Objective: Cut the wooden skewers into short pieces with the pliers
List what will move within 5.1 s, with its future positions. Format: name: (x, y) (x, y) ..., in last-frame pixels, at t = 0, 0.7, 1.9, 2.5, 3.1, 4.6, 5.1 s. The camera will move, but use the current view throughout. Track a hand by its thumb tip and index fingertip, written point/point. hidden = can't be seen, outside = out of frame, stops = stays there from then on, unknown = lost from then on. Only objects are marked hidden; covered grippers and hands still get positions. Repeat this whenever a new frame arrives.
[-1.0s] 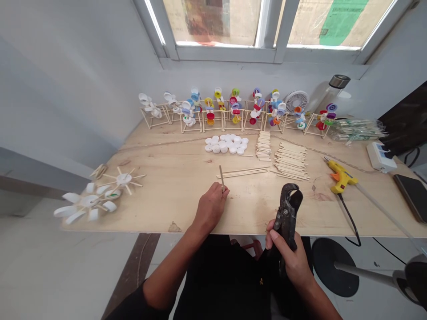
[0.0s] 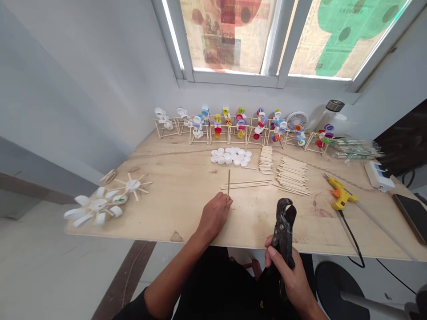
black cutting pliers: (283, 234) (271, 228) (269, 227) (268, 221) (259, 215) (259, 220) (257, 225)
wooden skewer: (229, 186) (246, 190) (263, 210) (267, 203) (260, 196) (261, 201) (264, 204)
left hand: (230, 201)/(230, 208) (237, 219)/(233, 229) (244, 220)/(239, 223) (246, 209)/(241, 213) (243, 200)/(246, 205) (242, 205)/(247, 200) (238, 210)/(247, 209)
right hand: (271, 246)/(267, 249) (264, 246)/(263, 244) (262, 245)/(262, 248) (262, 235)/(265, 244) (255, 227)/(257, 233) (254, 236)/(256, 243) (254, 239)/(257, 244)

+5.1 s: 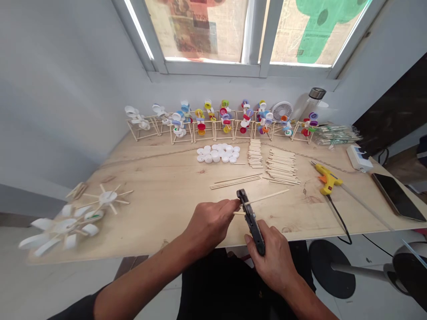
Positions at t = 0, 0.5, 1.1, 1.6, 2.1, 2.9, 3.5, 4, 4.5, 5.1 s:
black cutting pliers: (251, 221) (250, 221) (248, 217) (245, 213) (243, 208) (245, 216) (243, 214) (242, 211) (241, 214) (241, 216)
wooden skewer: (256, 201) (256, 201) (251, 198) (248, 194) (247, 191) (248, 198) (245, 195) (243, 193) (243, 195) (243, 198)
left hand: (229, 211)/(239, 208) (237, 208)/(235, 220) (233, 207)/(239, 207) (235, 200)/(235, 207) (230, 196)/(234, 197) (229, 209)/(238, 206) (233, 200)/(232, 211) (229, 201)/(231, 200) (231, 202)/(231, 212) (231, 203)/(230, 216)
right hand: (249, 236)/(253, 241) (249, 235)/(252, 239) (248, 231)/(252, 235) (245, 224)/(247, 229) (243, 222)/(247, 227) (245, 230)/(248, 230) (244, 226)/(247, 229) (242, 225)/(246, 229) (243, 227)/(246, 230) (243, 231)/(246, 232)

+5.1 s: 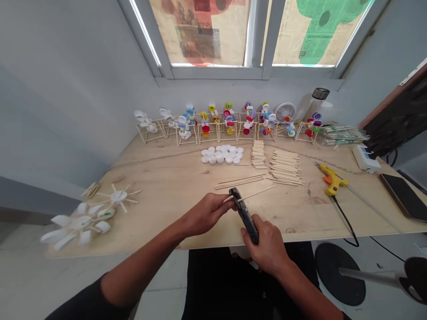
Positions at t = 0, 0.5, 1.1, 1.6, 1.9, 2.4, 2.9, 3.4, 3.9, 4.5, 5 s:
black cutting pliers: (244, 215) (245, 211) (244, 203) (244, 208) (244, 210) (239, 210) (244, 210) (242, 211) (256, 203) (287, 216) (297, 218)
wooden skewer: (247, 197) (245, 193) (241, 187) (244, 190) (244, 191) (239, 190) (244, 193) (245, 193) (259, 180) (259, 180) (294, 178)
left hand: (235, 202)/(233, 215) (231, 202)/(235, 199) (232, 196)/(235, 200) (234, 195)/(232, 207) (237, 193)/(234, 208) (231, 191)/(231, 205) (229, 201)/(235, 202) (235, 196)/(232, 209) (232, 196)/(231, 205) (258, 188)/(255, 187) (283, 177)/(284, 177)
right hand: (246, 230)/(250, 232) (245, 225)/(249, 229) (246, 217)/(250, 220) (244, 223)/(247, 223) (244, 225)/(247, 228) (240, 223)/(245, 227) (244, 227)/(247, 230) (242, 225)/(246, 230) (249, 219)/(250, 224) (276, 228)/(274, 233) (284, 228)/(280, 233)

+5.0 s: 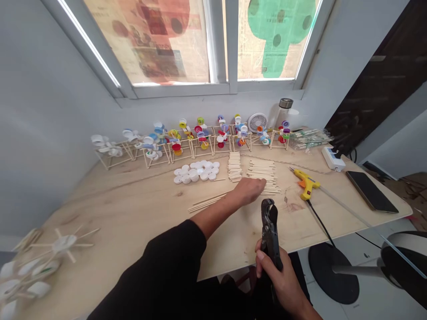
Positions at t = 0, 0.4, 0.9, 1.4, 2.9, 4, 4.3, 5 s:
wooden skewer: (210, 198) (210, 198) (210, 198) (211, 201) (149, 230) (166, 225) (168, 224) (171, 232)
left hand: (259, 188)/(260, 189) (268, 186)/(267, 183) (205, 194)/(203, 202) (209, 199)/(209, 200) (193, 218)/(195, 217) (194, 219)/(196, 223) (194, 220)/(196, 223) (203, 232)/(203, 240)
right hand: (258, 250)/(255, 256) (263, 247)/(259, 251) (263, 248)/(259, 251) (260, 253)/(257, 254) (260, 255)/(258, 257) (259, 257)/(258, 257) (260, 257)/(258, 257) (254, 261)/(253, 260)

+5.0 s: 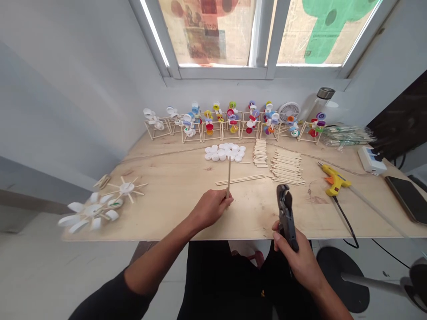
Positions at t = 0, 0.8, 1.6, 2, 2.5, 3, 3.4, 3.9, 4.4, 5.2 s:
black cutting pliers: (288, 219) (269, 224) (269, 219) (267, 215) (266, 206) (261, 204) (257, 204) (256, 202) (256, 205) (255, 212)
wooden skewer: (229, 177) (262, 202) (267, 200) (264, 196) (260, 190) (260, 186) (257, 186) (257, 185) (257, 188) (259, 192)
left hand: (232, 199)/(231, 207) (243, 217)/(236, 222) (239, 211)/(239, 218) (241, 207)/(238, 209) (239, 184)/(238, 187) (243, 191)/(249, 188) (244, 189)/(246, 188) (245, 186)/(245, 187) (245, 192)/(247, 188) (238, 198)/(243, 198)
right hand: (276, 233)/(273, 232) (263, 243)/(262, 241) (263, 237)/(264, 241) (261, 228)/(266, 236) (258, 220)/(263, 229) (255, 216)/(258, 224) (251, 216)/(254, 223) (251, 214)/(253, 220) (251, 220)/(252, 222) (251, 227)/(251, 228)

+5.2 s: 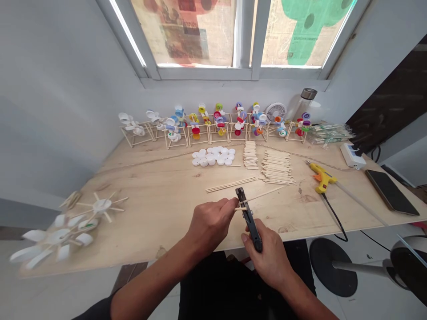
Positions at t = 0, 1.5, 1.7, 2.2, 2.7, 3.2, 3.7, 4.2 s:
black cutting pliers: (249, 219) (238, 212) (241, 215) (241, 223) (238, 216) stops
wooden skewer: (252, 199) (238, 192) (240, 196) (242, 204) (239, 197) (240, 198) (236, 194) (236, 196)
left hand: (230, 208)/(235, 207) (223, 201)/(227, 196) (224, 204)/(228, 199) (225, 214)/(232, 212) (223, 205)/(224, 203) (221, 209)/(230, 208) (220, 202)/(224, 197) (223, 204)/(229, 207)
right hand: (246, 236)/(246, 237) (238, 224)/(243, 230) (239, 230)/(245, 234) (241, 238)/(245, 240) (237, 228)/(242, 233) (237, 232)/(242, 234) (235, 226)/(241, 231) (237, 228)/(242, 233)

